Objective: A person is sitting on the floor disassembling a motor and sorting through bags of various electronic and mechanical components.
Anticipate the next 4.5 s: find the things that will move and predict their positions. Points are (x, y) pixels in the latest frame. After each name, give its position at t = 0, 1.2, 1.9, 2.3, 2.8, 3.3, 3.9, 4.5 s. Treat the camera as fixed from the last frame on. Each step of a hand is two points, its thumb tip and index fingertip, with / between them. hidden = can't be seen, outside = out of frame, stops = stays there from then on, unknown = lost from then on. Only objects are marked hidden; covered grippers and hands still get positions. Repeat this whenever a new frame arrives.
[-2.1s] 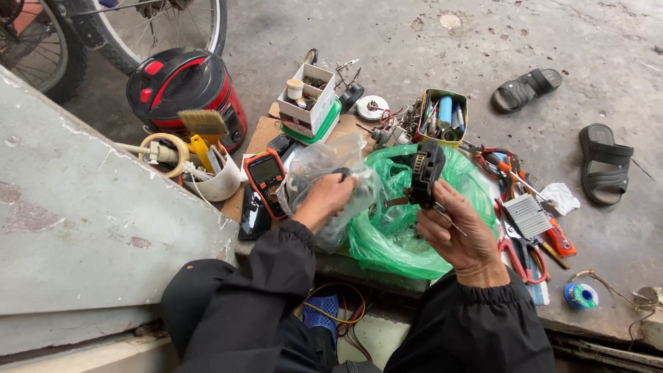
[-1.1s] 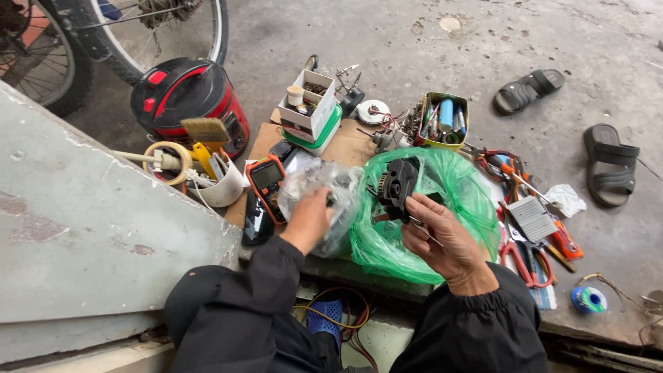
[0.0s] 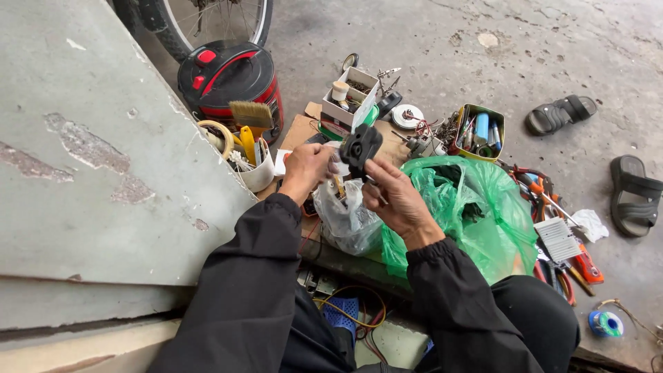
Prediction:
black plastic connector part: (358, 149) (356, 179) (355, 179) (355, 179) hidden hidden hidden hidden
clear bag of plastic parts: (347, 214) (353, 212) (353, 202) (350, 204) (371, 209) (371, 184) stops
green plastic bag: (464, 218) (464, 218) (464, 218) (464, 218) (464, 218) (467, 226) (452, 222) (449, 221)
left hand: (336, 153)/(337, 167) (361, 188)/(354, 169) (342, 161)/(344, 171) (338, 153)/(348, 160) (368, 208)/(365, 204) (433, 193)/(431, 173) (409, 246)/(431, 203) (411, 247)/(431, 208)
right hand: (367, 163)/(366, 161) (361, 206)/(363, 184) (378, 210)/(386, 217) (374, 199)/(374, 195) (383, 190)/(382, 184) (512, 250)/(514, 225) (447, 256)/(450, 244) (467, 256)/(460, 245)

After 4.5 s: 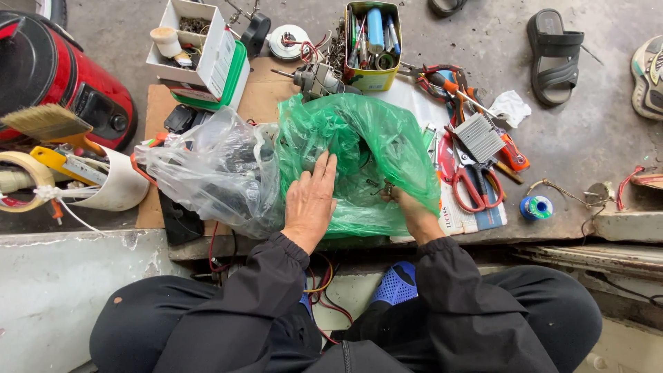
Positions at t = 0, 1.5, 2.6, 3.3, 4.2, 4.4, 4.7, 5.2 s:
small metal pieces: (387, 192) (392, 191) (381, 181) (379, 193) (383, 192) (382, 191) (381, 193) (380, 205)
left hand: (329, 202)/(332, 153) (331, 198)/(334, 156) (334, 201)/(337, 159) (334, 200)/(337, 161) (339, 199)/(340, 165) (351, 196)/(350, 174) (376, 223)/(370, 211) (372, 224)/(368, 223)
right hand: (392, 185)/(385, 174) (408, 179)/(386, 177) (377, 181)/(377, 178) (378, 182)/(378, 184) (389, 184)/(377, 174) (388, 184)/(380, 172) (389, 186)/(382, 174) (392, 202)/(383, 185)

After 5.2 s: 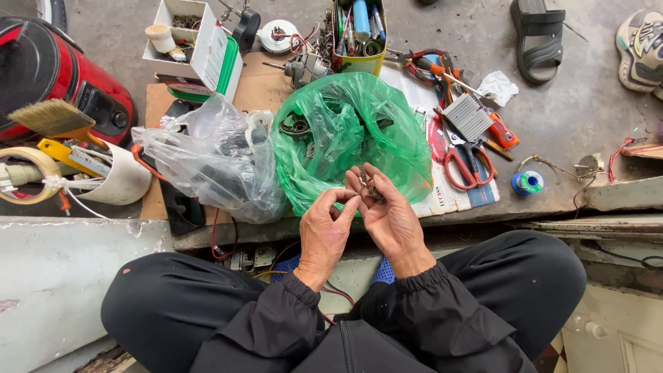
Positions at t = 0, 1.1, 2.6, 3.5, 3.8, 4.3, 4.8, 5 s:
clear bag of plastic parts: (218, 162) (218, 162) (184, 164) (214, 163) stops
small metal pieces: (369, 184) (358, 188) hidden (552, 107) stops
left hand: (358, 199)/(355, 199) (354, 194)/(363, 200) (235, 176)/(225, 189) (306, 210)/(325, 204) (331, 181)/(319, 156) (328, 144)/(323, 125) (302, 172)/(304, 156) (310, 158)/(287, 147)
right hand: (377, 178)/(370, 164) (384, 190)/(380, 184) (146, 143)/(138, 125) (341, 206)/(336, 199) (323, 226)/(325, 226) (377, 160)/(381, 165) (342, 167)/(360, 142) (357, 158)/(361, 158)

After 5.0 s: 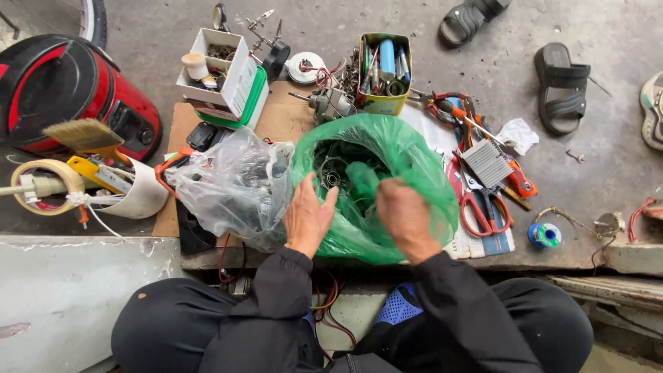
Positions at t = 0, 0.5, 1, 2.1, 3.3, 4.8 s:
clear bag of plastic parts: (234, 189) (234, 189) (234, 189) (234, 189) (234, 189) (254, 203)
green plastic bag: (373, 186) (366, 183) (380, 187) (391, 188) (392, 207) (321, 263)
round metal motor housing: (333, 174) (336, 185) (389, 202) (393, 218) hidden hidden
beige plastic timer switch: hidden hidden hidden hidden (341, 214) (259, 209)
left hand: (334, 190)/(312, 175) (327, 193)/(325, 175) (347, 229)/(348, 189) (388, 232)/(396, 241) (343, 231)/(329, 223) (314, 236)/(314, 233)
right hand: (380, 192)/(384, 192) (444, 169)/(438, 170) (469, 170)/(477, 162) (394, 219)/(404, 201) (424, 191)/(418, 192) (257, 210)/(270, 181)

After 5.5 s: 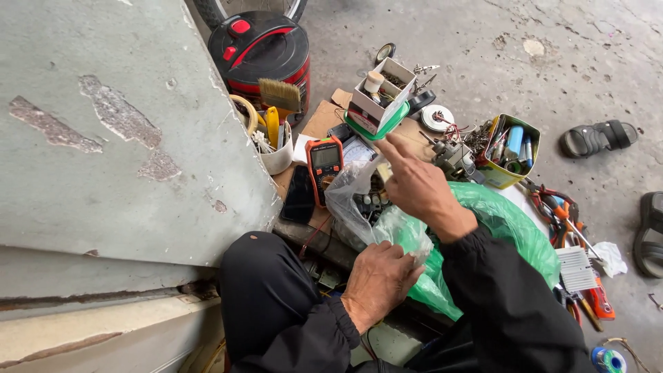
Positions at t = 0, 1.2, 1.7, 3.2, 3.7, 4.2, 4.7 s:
clear bag of plastic parts: (368, 204) (485, 228) (437, 241) (508, 176) (414, 129) stops
beige plastic timer switch: (384, 175) (483, 241) hidden (517, 188) (409, 140) (402, 141) (402, 141)
clear bag of small metal motors: hidden (370, 195) (370, 195) (370, 195) (373, 196) (379, 215) (388, 207)
left hand: (417, 267)/(409, 265) (509, 192)/(524, 151) (534, 284)/(523, 201) (480, 149)/(474, 128) (384, 243)/(367, 203) (381, 247)/(356, 220) (350, 208)/(342, 206)
right hand: (400, 179)/(379, 140) (564, 192)/(552, 188) (527, 244)/(525, 238) (577, 152)/(572, 142) (432, 122)/(450, 94) (433, 233)/(431, 234) (449, 224)/(468, 191)

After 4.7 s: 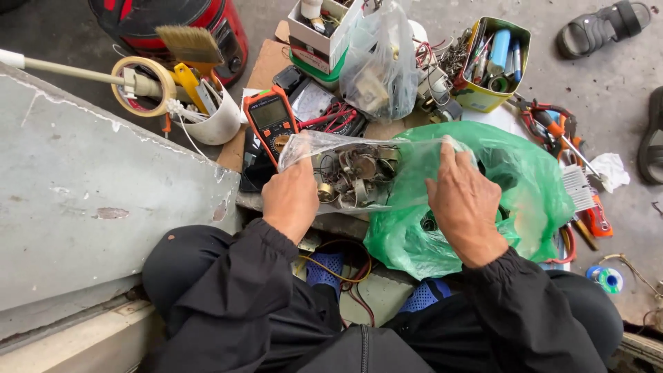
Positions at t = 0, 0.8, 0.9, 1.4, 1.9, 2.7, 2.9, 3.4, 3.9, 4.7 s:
clear bag of small metal motors: (357, 174) (347, 168) (345, 167) (350, 181) (356, 188) (354, 172) (356, 172) (360, 181) (361, 186) (367, 174)
left hand: (313, 180)/(304, 180) (306, 188)/(312, 158) (300, 186)/(309, 154) (308, 192)/(311, 135) (312, 197)/(318, 150) (315, 187)/(318, 132) (319, 194)/(327, 140) (325, 190)/(329, 140) (341, 174)/(303, 130) (313, 161)/(322, 164)
right hand: (430, 182)/(450, 142) (363, 175)/(359, 147) (360, 187)/(356, 170) (356, 228)/(367, 203) (370, 242)/(377, 224) (377, 165)/(386, 149) (384, 154)/(385, 142) (386, 215)/(380, 209) (394, 200)/(408, 204) (460, 121)/(465, 108)

